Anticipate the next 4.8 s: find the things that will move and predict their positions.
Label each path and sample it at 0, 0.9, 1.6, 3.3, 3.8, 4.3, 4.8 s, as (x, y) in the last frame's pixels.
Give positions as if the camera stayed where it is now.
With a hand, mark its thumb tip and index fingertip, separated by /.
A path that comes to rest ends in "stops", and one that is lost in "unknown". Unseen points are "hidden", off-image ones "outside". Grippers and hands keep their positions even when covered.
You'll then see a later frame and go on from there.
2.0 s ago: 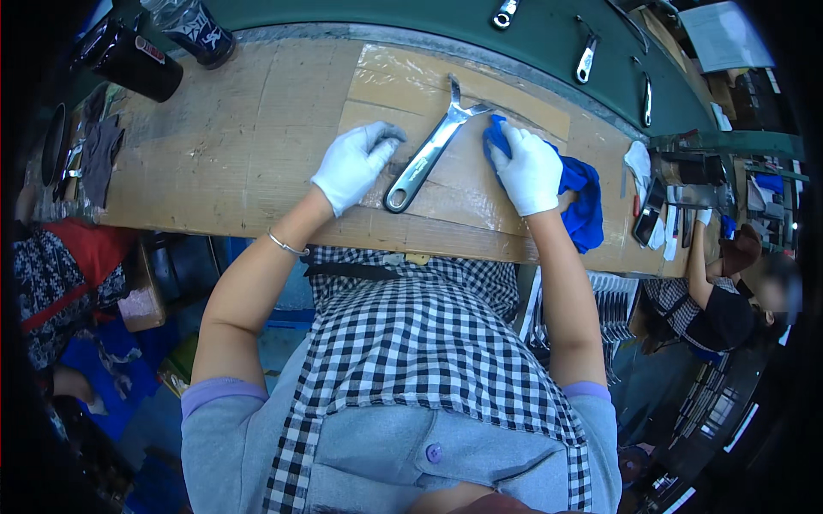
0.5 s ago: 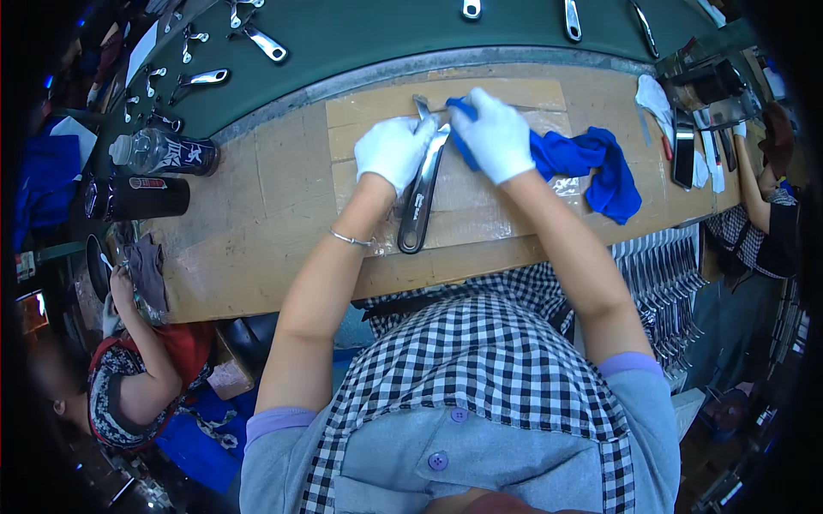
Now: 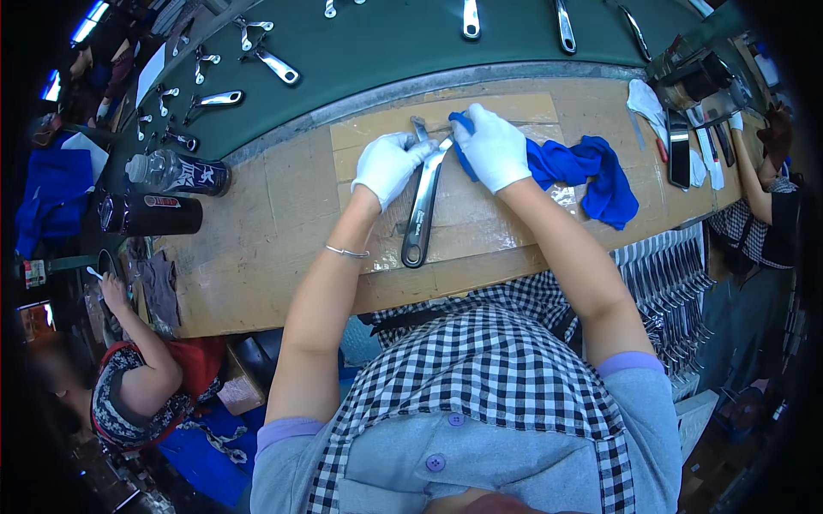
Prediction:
blue cloth: (576, 167) (582, 178) (566, 162) (553, 154) (554, 165) (563, 158) (587, 170)
forked chrome and black pan handle: (423, 195) (427, 185) (418, 189) (388, 183) (392, 180) (396, 190) (401, 88)
left hand: (430, 143)/(417, 156) (439, 200)/(411, 158) (430, 191)/(412, 158) (404, 181)/(408, 194) (404, 187)/(382, 185) (407, 195)/(389, 192) (411, 54)/(396, 52)
right hand: (455, 121)/(468, 122) (472, 177)/(480, 166) (419, 166)/(420, 151) (422, 148)/(419, 138) (421, 169)/(423, 151) (426, 172)/(412, 162) (472, 159)/(490, 155)

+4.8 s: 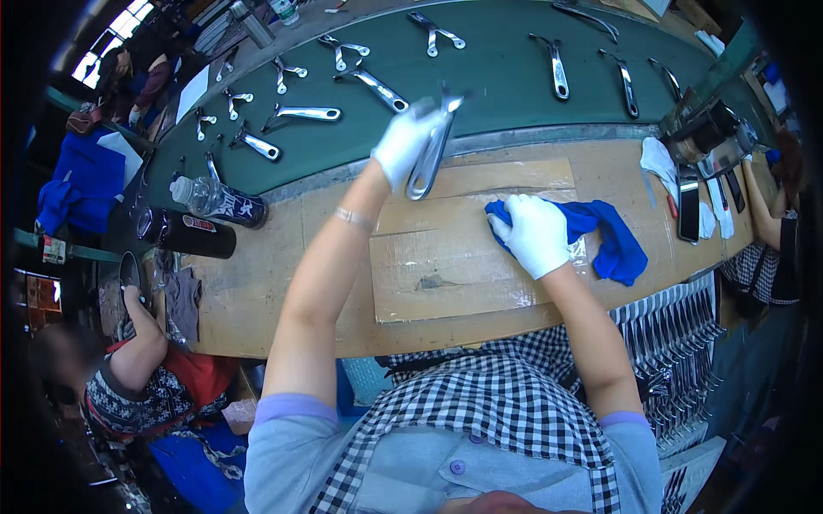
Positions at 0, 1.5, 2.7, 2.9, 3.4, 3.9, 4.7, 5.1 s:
blue cloth: (598, 231) (553, 221) (573, 222) (577, 222) (607, 237) (593, 231) (573, 217) (577, 213)
forked chrome and black pan handle: (432, 148) (539, 108) stops
forked chrome and black pan handle: (379, 87) (430, 261) (435, 257) (436, 257) (435, 255) (436, 257) (436, 245) (436, 242)
left hand: (443, 118)/(429, 113) (454, 272)/(434, 261) (439, 216)/(425, 219) (440, 214)/(426, 216) (434, 200)/(426, 212) (432, 206)/(424, 214) (452, 237)/(433, 236) (451, 238)/(432, 235)
right hand: (494, 220)/(510, 216) (419, 228)/(428, 222) (451, 199)/(462, 190) (452, 198)/(460, 190) (515, 151)/(529, 149) (493, 235)/(493, 210) (459, 173)/(467, 174) (452, 172)/(460, 170)

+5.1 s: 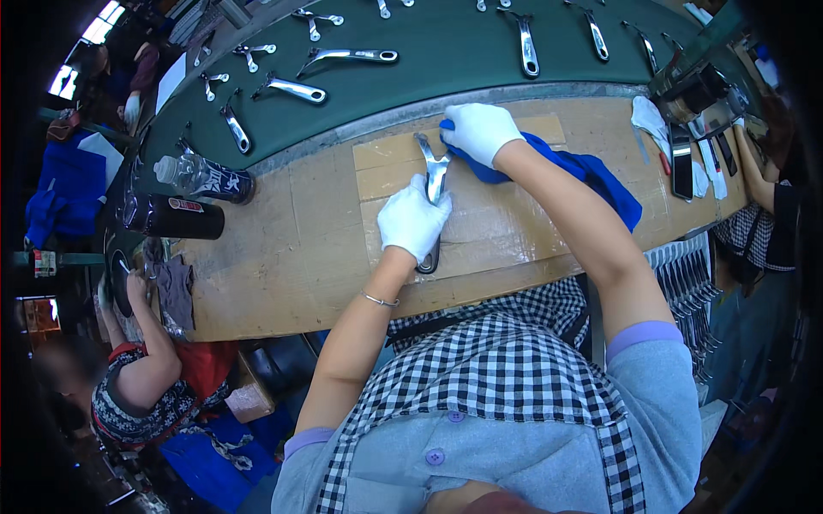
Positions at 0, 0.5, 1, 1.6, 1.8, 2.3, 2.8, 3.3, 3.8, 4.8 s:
blue cloth: (572, 167) (572, 173) (651, 146) (584, 211) (590, 203) (572, 205) (571, 208) (586, 210) (592, 195) (597, 195)
forked chrome and black pan handle: (433, 195) (434, 198) (433, 198) (441, 221) (443, 225) (442, 221) (442, 220) (440, 202) (447, 205) (529, 34)
forked chrome and black pan handle: (352, 55) (352, 55) (352, 55) (352, 55) (352, 55) (352, 55) (352, 55) (352, 55) (352, 55) (431, 50)
left hand: (446, 195)/(425, 195) (445, 193)/(423, 196) (447, 192)/(424, 196) (443, 214)/(452, 203) (443, 216)/(462, 215) (451, 219)/(457, 222) (449, 218)/(452, 223) (441, 212)/(422, 205) (444, 217)/(425, 211) (458, 68)/(436, 64)
right hand: (443, 129)/(451, 128) (415, 116)/(425, 114) (726, 112)/(713, 79) (491, 220)/(489, 203) (504, 176)/(503, 158) (459, 196)/(448, 179) (459, 201)/(445, 187) (495, 176)/(495, 160) (488, 170)/(486, 163) (511, 170)/(513, 158)

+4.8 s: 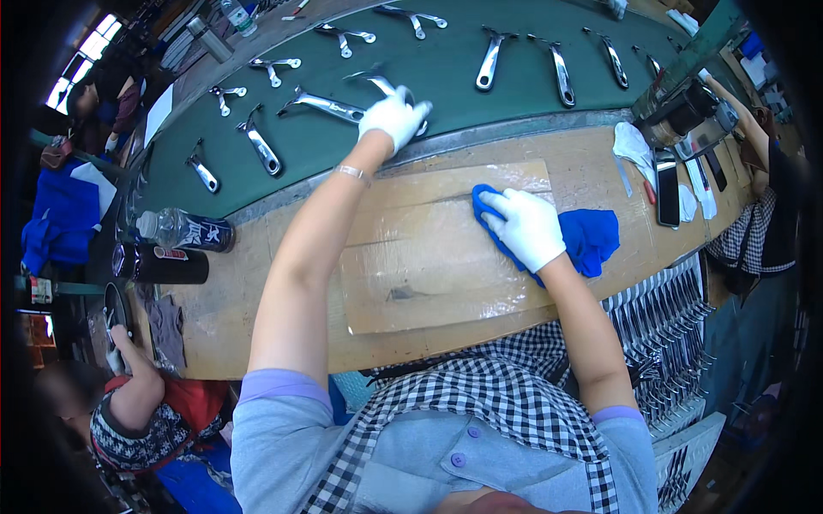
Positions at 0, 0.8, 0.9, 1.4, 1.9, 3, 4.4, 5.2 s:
blue cloth: (576, 236) (551, 251) (555, 244) (559, 225) (577, 257) (559, 267) (581, 249) (575, 247)
forked chrome and black pan handle: (393, 100) (435, 272) (439, 272) (441, 250) (430, 256) (413, 262) (432, 157) (504, 71)
forked chrome and black pan handle: (328, 107) (328, 107) (328, 107) (328, 107) (328, 107) (328, 107) (328, 107) (380, 311)
left hand: (431, 108)/(409, 105) (458, 280)/(432, 258) (457, 283)/(432, 254) (456, 280)/(428, 238) (440, 269)/(436, 244) (432, 268)/(423, 273) (452, 147)/(439, 139) (460, 294)/(458, 264)
right hand: (485, 215)/(488, 202) (429, 226)/(436, 218) (426, 207)/(432, 204) (447, 154)/(466, 146) (485, 236)/(483, 222) (440, 226)/(440, 222) (511, 216)/(508, 199) (518, 208)/(517, 189)

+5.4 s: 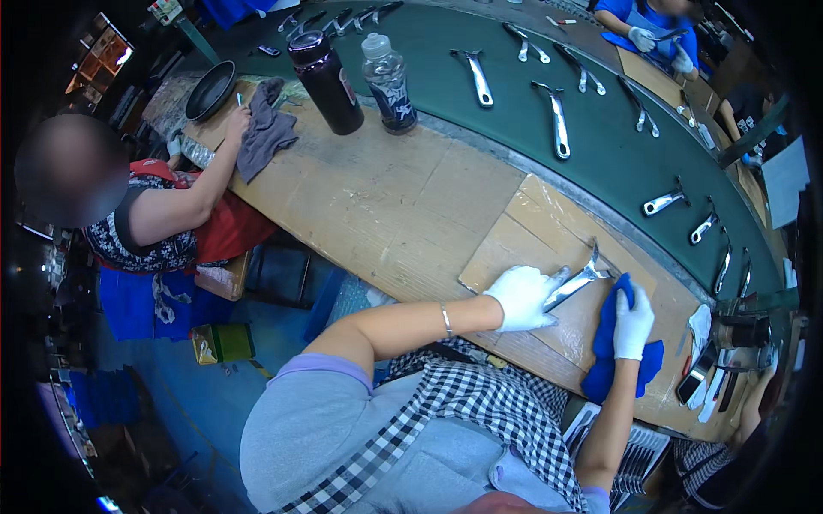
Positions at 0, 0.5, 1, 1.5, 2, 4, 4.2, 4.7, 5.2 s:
blue cloth: (615, 357) (625, 354) (629, 359) (630, 365) (622, 368) (617, 367) (634, 358) (629, 363) (629, 367)
forked chrome and black pan handle: (568, 288) (567, 282) (582, 294) (586, 292) (588, 286) (539, 284) (546, 270) (673, 217) (673, 217)
forked chrome and black pan handle: (557, 121) (557, 121) (557, 121) (557, 121) (557, 121) (557, 121) (557, 121) (616, 155) (575, 302)
left hand: (550, 319)/(562, 272) (549, 313)/(558, 279) (546, 307)/(552, 269) (547, 310)/(553, 265) (558, 291)/(563, 275) (528, 283)/(520, 269) (527, 277)/(519, 260) (625, 191)/(613, 173) (530, 333)/(550, 298)
right hand: (621, 289)/(628, 279) (593, 236)/(598, 239) (597, 252)/(605, 258) (594, 287)/(603, 286) (580, 310)/(594, 290) (565, 283)/(564, 266) (623, 284)/(627, 273) (597, 304)/(606, 296) (617, 294)/(623, 299)

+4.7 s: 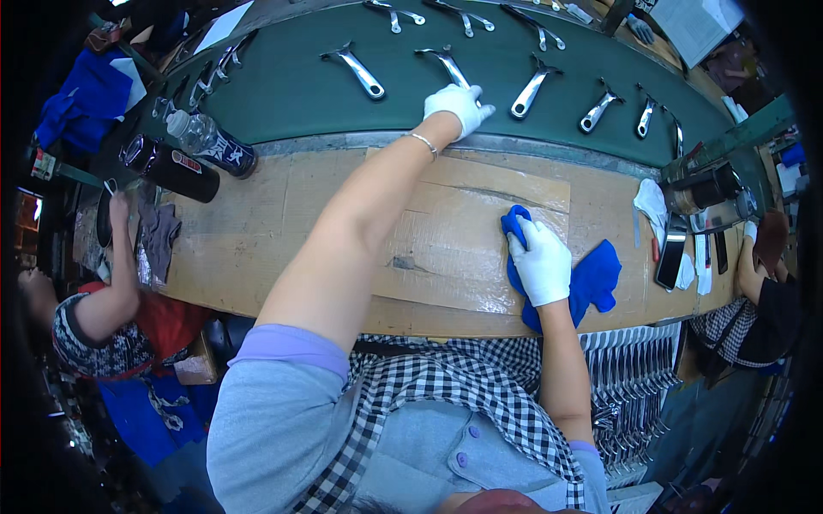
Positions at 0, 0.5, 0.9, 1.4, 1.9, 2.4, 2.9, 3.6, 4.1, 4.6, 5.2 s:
blue cloth: (579, 280) (578, 286) (571, 276) (573, 267) (581, 289) (558, 285) (568, 282) (559, 286) (586, 261) (573, 219) (553, 249)
forked chrome and black pan handle: (455, 77) (454, 250) (452, 258) (457, 245) (439, 245) (422, 244) (422, 219) (426, 215) (426, 215) (425, 212) (417, 207)
left hand: (491, 107)/(474, 95) (448, 298)/(452, 255) (454, 281)/(443, 238) (457, 277)/(441, 234) (450, 247)/(455, 228) (440, 247)/(441, 252) (433, 232)/(417, 235) (427, 229)/(409, 219) (427, 229)/(410, 219) (427, 228)/(411, 215) (422, 221)/(407, 213)
right hand: (512, 235)/(518, 222) (525, 217)/(537, 219) (459, 192)/(468, 192) (503, 160)/(519, 159) (503, 243)/(510, 222) (444, 207)/(441, 190) (520, 207)/(522, 197) (479, 207)/(475, 201) (496, 176)/(495, 164) (499, 193)/(491, 188) (435, 156)/(446, 159)

